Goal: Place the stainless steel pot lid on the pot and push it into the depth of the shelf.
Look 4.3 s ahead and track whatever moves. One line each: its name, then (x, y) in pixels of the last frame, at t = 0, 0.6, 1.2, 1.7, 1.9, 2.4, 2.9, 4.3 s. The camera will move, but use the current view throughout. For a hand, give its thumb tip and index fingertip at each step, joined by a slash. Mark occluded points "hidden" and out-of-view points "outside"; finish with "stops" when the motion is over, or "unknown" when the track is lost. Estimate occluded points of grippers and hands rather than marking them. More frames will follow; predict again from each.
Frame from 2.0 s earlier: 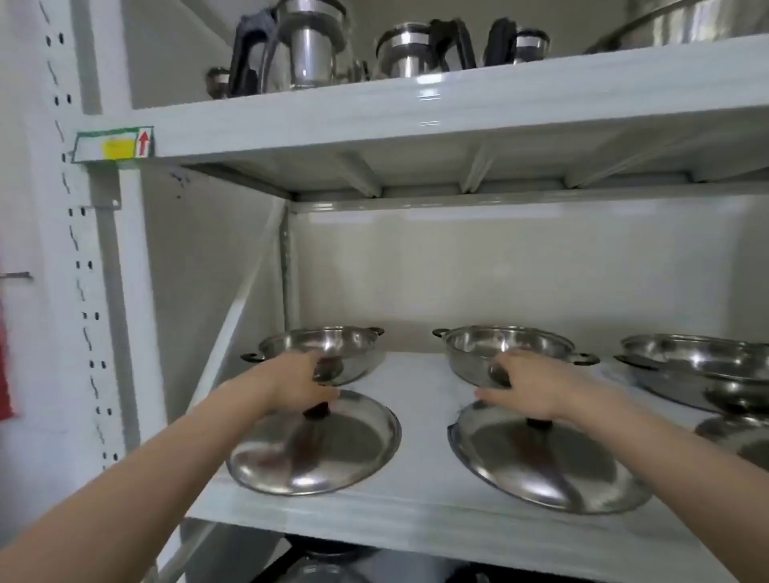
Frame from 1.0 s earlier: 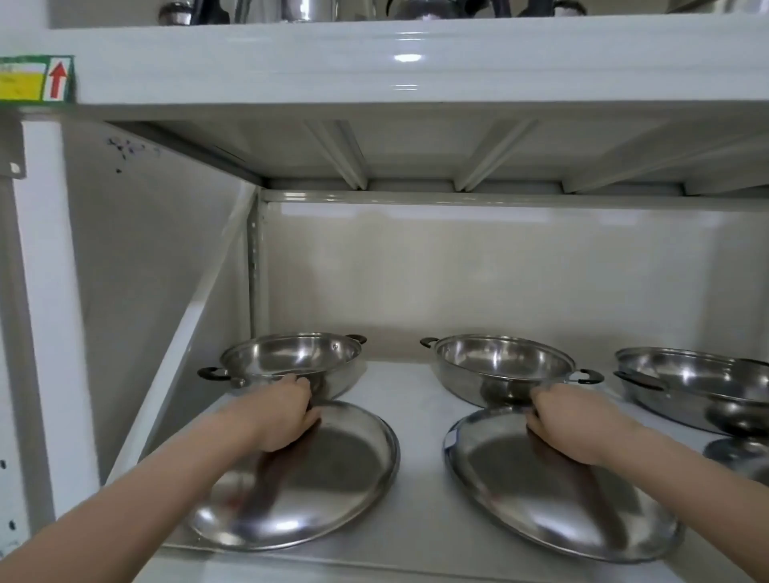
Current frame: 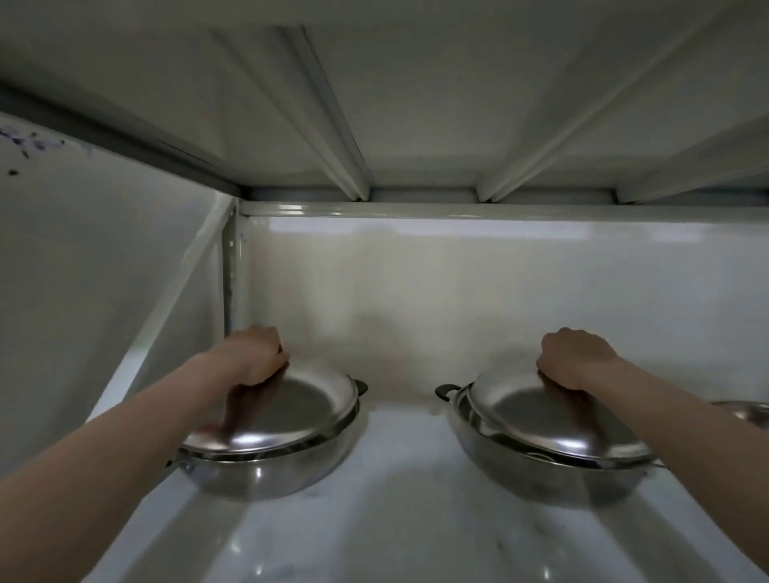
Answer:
stainless steel pot lid: (267, 410) (276, 418) (271, 418) (274, 418) (281, 420) (282, 418) (285, 400) (285, 400)
stainless steel pot lid: (559, 415) (545, 424) stops
left hand: (289, 347)/(269, 343) (295, 363)/(278, 360) (289, 363)/(272, 359) (294, 367)/(277, 366) (301, 369)/(286, 367) (302, 368)/(290, 366) (313, 363)/(305, 336) outside
right hand: (553, 354)/(558, 367) (536, 367)/(541, 377) (541, 368)/(541, 370) (533, 370)/(538, 369) (527, 371)/(534, 370) (525, 372)/(533, 373) (524, 370)/(541, 356) outside

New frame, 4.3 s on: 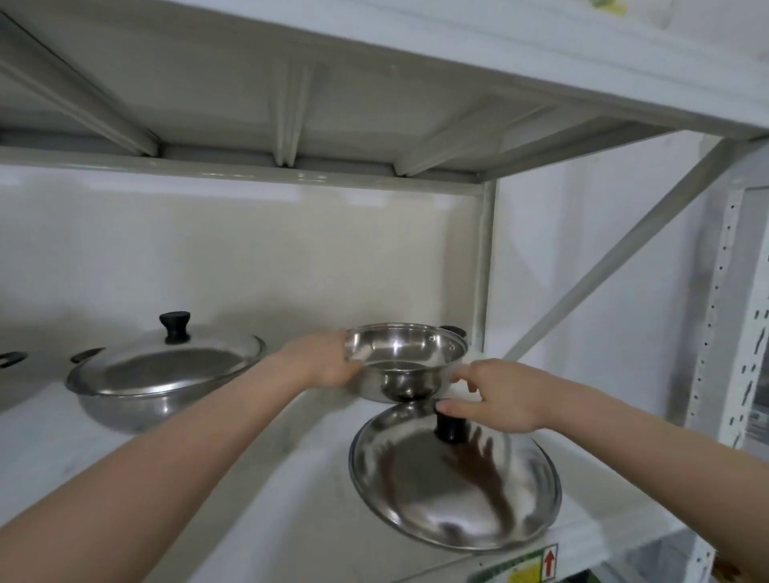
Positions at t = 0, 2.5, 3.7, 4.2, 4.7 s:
stainless steel pot lid: (454, 475) (396, 348) stops
left hand: (366, 361)/(350, 348) (307, 365)/(318, 366) (286, 340)/(279, 288) (131, 498)/(125, 382) unknown
right hand: (436, 401)/(444, 378) (385, 313)/(398, 314) (365, 343)/(362, 286) (248, 468)/(257, 354) unknown

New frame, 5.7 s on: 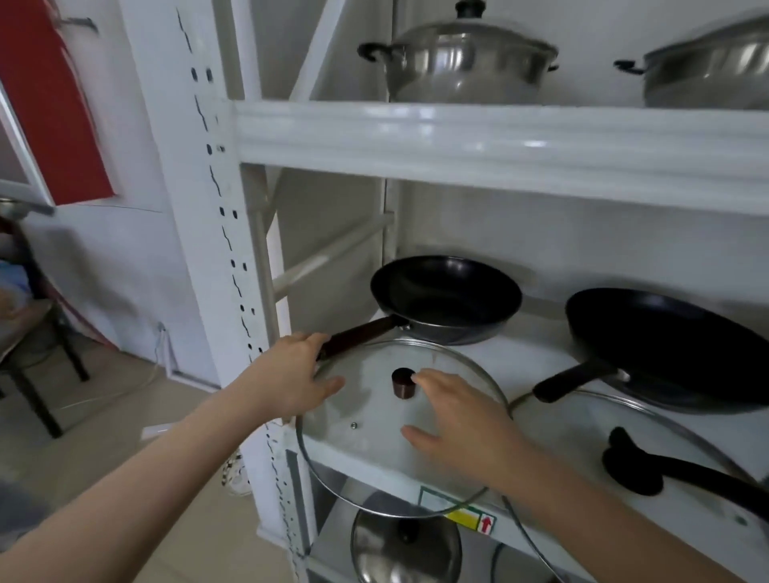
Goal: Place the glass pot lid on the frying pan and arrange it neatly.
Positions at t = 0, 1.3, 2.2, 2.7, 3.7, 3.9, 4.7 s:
glass lid with round knob: (401, 427) (418, 462) (476, 299) (440, 296) (446, 300) (443, 297) (449, 294)
left hand: (345, 376)/(331, 336) (364, 343)/(350, 331) (364, 347)/(352, 335) (360, 352)/(348, 342) (361, 346)/(349, 336) (361, 344)/(349, 337) (479, 306)/(464, 252)
right hand: (401, 420)/(407, 376) (389, 417)/(408, 410) (457, 258)/(477, 258) (422, 264)/(438, 263) (430, 267)/(447, 259) (436, 271)/(454, 261) (614, 341)/(621, 290)

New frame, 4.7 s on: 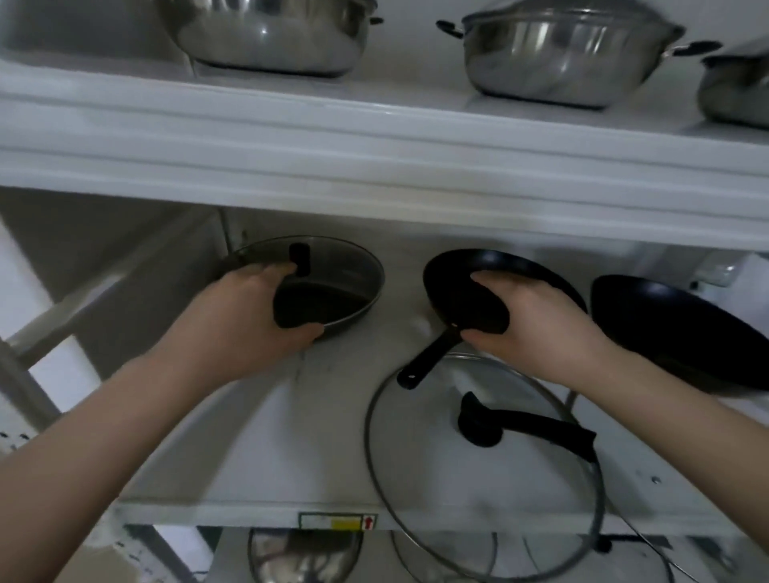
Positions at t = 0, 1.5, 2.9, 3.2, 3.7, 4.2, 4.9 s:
glass lid with long black handle: (483, 463) (582, 465) (519, 291) (512, 294) stops
left hand: (325, 322)/(302, 256) (446, 354)/(430, 344) (445, 353)/(435, 338) (446, 354)/(433, 344) (447, 353)/(436, 339) (459, 349)/(439, 336) (645, 364)/(586, 318)
right hand: (459, 334)/(461, 278) (588, 429)/(574, 428) (537, 262)/(533, 260) (532, 267)/(527, 263) (527, 270)/(523, 266) (523, 273)/(530, 251) (742, 372)/(746, 326)

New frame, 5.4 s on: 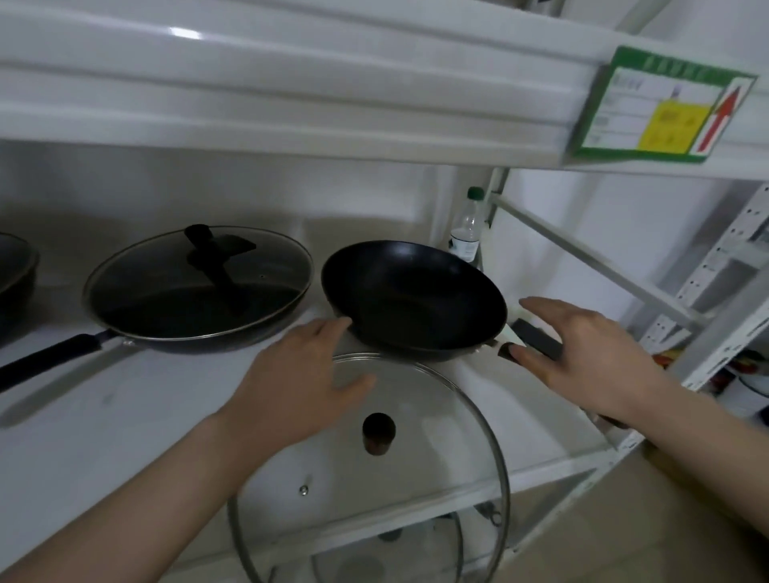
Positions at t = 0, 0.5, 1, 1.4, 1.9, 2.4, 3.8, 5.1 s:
glass lid with round knob: (370, 475) (371, 460) (364, 489) (348, 510) (381, 405) (418, 280) (417, 299) (420, 295)
left hand: (384, 373)/(357, 309) (421, 435)/(409, 400) (385, 460)/(366, 472) (376, 466)/(349, 485) (411, 304)/(389, 310) (437, 233)/(433, 225) (438, 257)/(434, 255) (390, 318)/(359, 270)
right hand: (509, 345)/(516, 294) (547, 389)/(563, 361) (544, 383)/(562, 391) (545, 381)/(560, 389) (544, 384)/(564, 394) (541, 381)/(564, 396) (544, 377)/(564, 386) (527, 317)/(525, 261)

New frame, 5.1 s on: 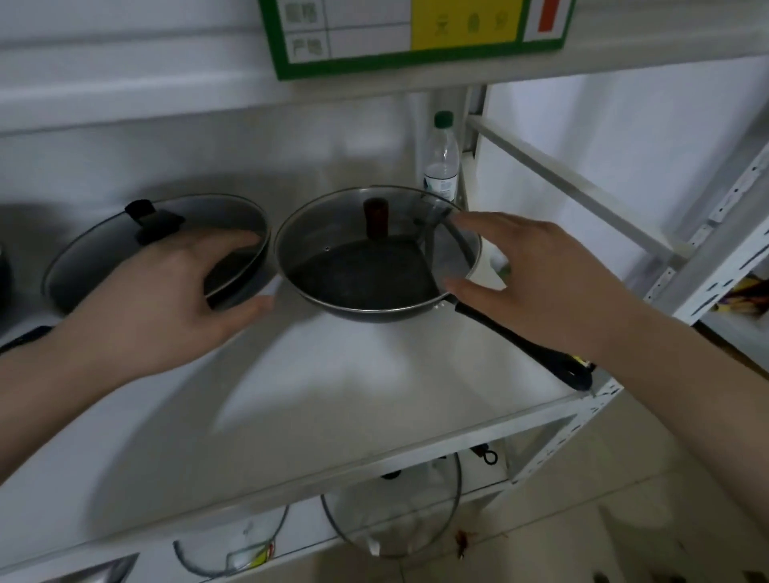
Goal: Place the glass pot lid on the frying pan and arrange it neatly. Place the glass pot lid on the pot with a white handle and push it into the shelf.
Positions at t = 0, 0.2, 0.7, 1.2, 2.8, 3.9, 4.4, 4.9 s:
glass lid with long black handle: (392, 502) (392, 502) (392, 502) (392, 502) (392, 485) (398, 505) (363, 404) (376, 372)
left hand: (272, 296)/(258, 240) (258, 334)/(247, 268) (263, 424)/(251, 337) (241, 542)/(214, 456) (407, 461)/(401, 427) (419, 478)/(416, 483) (384, 372)/(390, 363) (391, 354)/(395, 347)
right hand: (442, 277)/(445, 207) (428, 306)/(435, 239) (365, 402)/(365, 314) (353, 530)/(350, 439) (444, 426)/(457, 413) unknown

